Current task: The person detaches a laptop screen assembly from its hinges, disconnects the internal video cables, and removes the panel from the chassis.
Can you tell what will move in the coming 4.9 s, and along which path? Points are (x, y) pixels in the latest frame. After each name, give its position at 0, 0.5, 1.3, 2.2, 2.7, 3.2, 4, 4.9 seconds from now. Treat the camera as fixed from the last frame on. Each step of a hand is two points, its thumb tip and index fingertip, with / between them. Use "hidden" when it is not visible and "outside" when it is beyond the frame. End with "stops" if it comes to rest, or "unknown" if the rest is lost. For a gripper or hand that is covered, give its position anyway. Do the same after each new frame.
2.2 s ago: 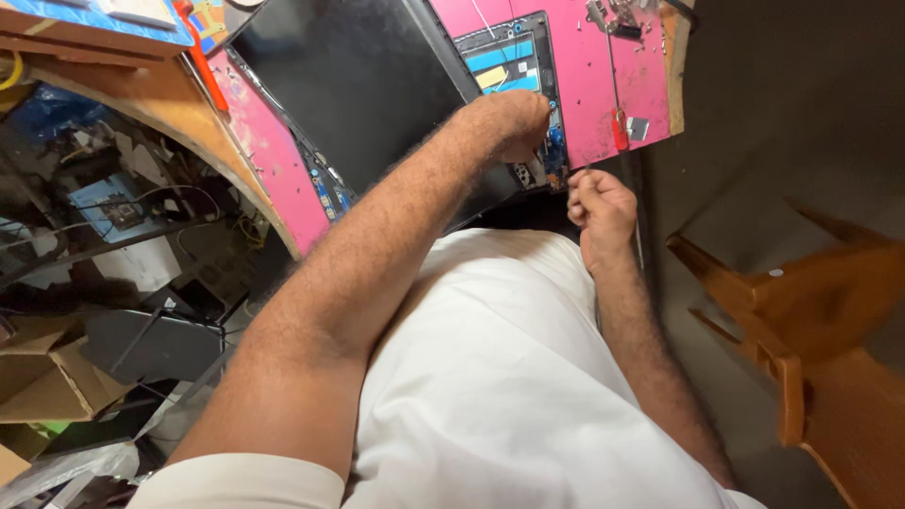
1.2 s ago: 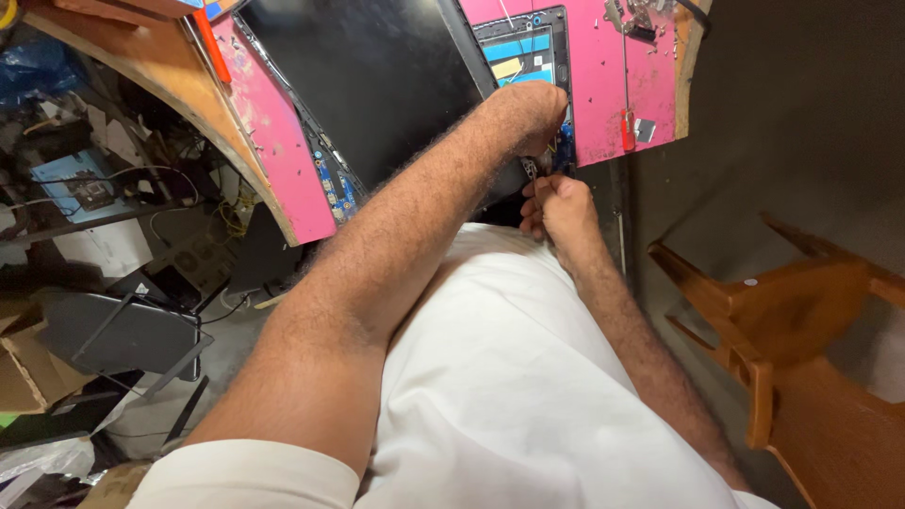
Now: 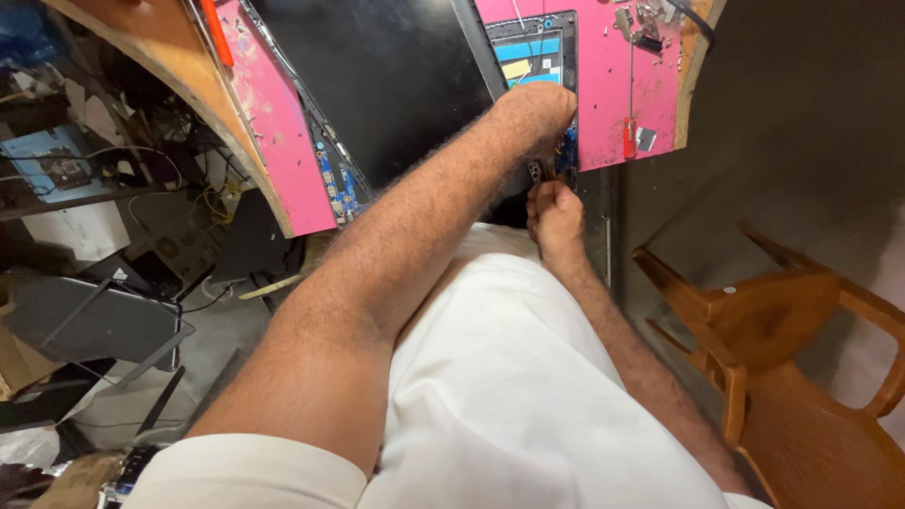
left hand: (532, 151)/(551, 133) (533, 161)/(548, 136) (539, 145)/(552, 125) (553, 138)/(560, 124) (561, 141)/(583, 119) (425, 247)/(422, 241) (439, 231)/(437, 242) (432, 228)/(428, 242)
right hand: (542, 185)/(533, 198) (541, 185)/(534, 201) (540, 178)/(533, 193) (545, 182)/(539, 196) (566, 168)/(567, 183) (569, 156)/(567, 177) stops

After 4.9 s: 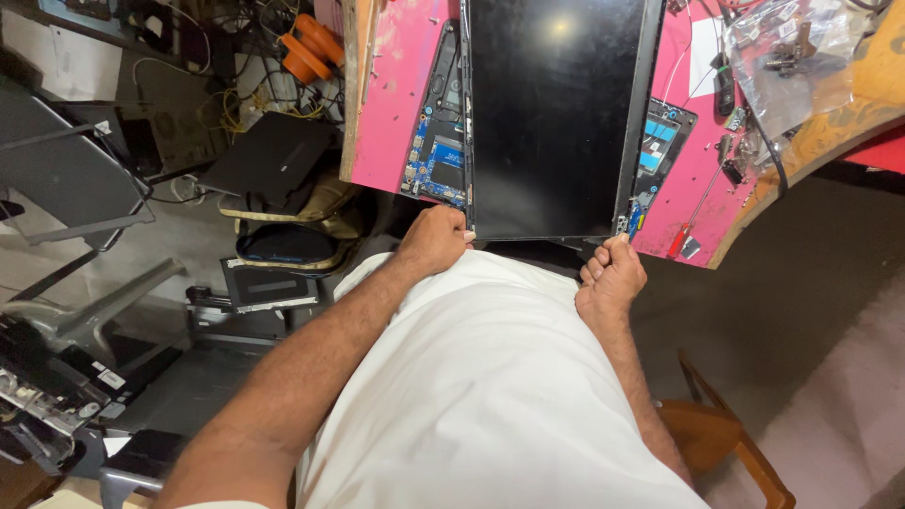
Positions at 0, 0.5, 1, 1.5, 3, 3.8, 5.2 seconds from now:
black laptop screen assembly: (554, 92) (555, 91) (557, 89) (550, 92) (542, 103) (535, 106) (559, 87)
metal tweezers: hidden hidden (709, 208) (689, 192) stops
left hand: (473, 234)/(461, 244) (470, 231)/(463, 243) (466, 230)/(459, 241) (451, 221)/(455, 228) (441, 222)/(444, 220) (442, 225)/(446, 224) (451, 217)/(457, 215)
right hand: (622, 233)/(612, 248) (622, 235)/(608, 248) (703, 211)/(701, 213) (641, 202)/(651, 192) (619, 219)/(629, 204) (607, 219)/(613, 221) (567, 248)/(564, 239)

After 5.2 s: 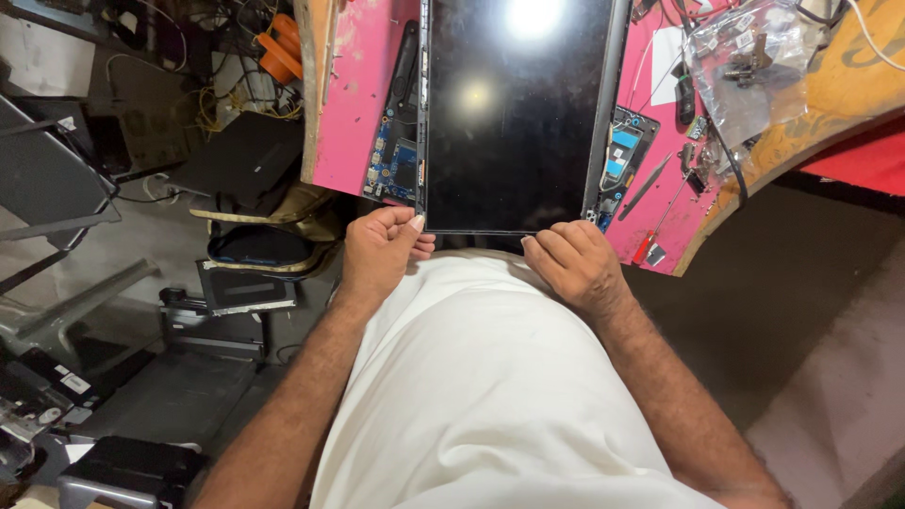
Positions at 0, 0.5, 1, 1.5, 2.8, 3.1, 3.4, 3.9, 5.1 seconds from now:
black laptop screen assembly: (518, 88) (517, 85) (504, 80) (496, 85) (515, 87) (514, 92) (525, 96) (579, 166) (576, 143)
left hand: (419, 217)/(425, 216) (415, 214)/(422, 214) (414, 217)/(420, 218) (414, 221)/(420, 222) (417, 223)/(424, 222) (415, 223)/(420, 221) (400, 219)/(406, 212) (404, 106)/(415, 102) (454, 17)/(470, 0)
right hand: (531, 246)/(528, 237) (607, 239)/(612, 234) (531, 241)/(520, 244) (523, 243)/(521, 249) (657, 48)/(654, 41) (610, 48)/(594, 46) (632, 63)/(615, 52) (629, 245)/(640, 223) (559, 256)/(554, 260)

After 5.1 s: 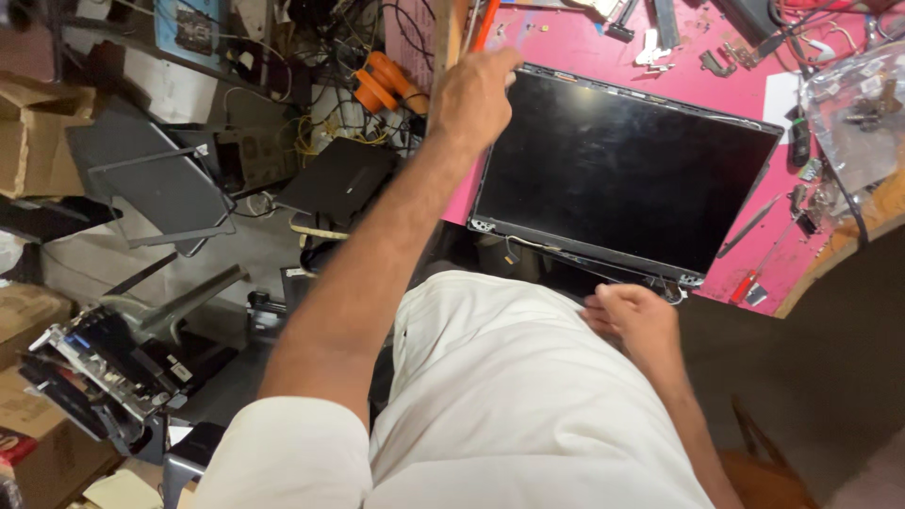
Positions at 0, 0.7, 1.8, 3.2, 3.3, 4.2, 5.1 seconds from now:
black laptop screen assembly: (622, 181) (605, 176) (603, 179) (578, 201) (576, 200) (585, 199) (585, 188)
left hand: (501, 73)/(516, 58) (482, 253)/(455, 249) (461, 216)/(452, 223) (460, 249)/(452, 252) stops
right hand: (609, 290)/(604, 294) (672, 283)/(703, 268) (695, 271)/(706, 275) (524, 96)/(530, 86) (522, 94)/(529, 88) (523, 98)/(533, 84) (527, 87)/(532, 79)

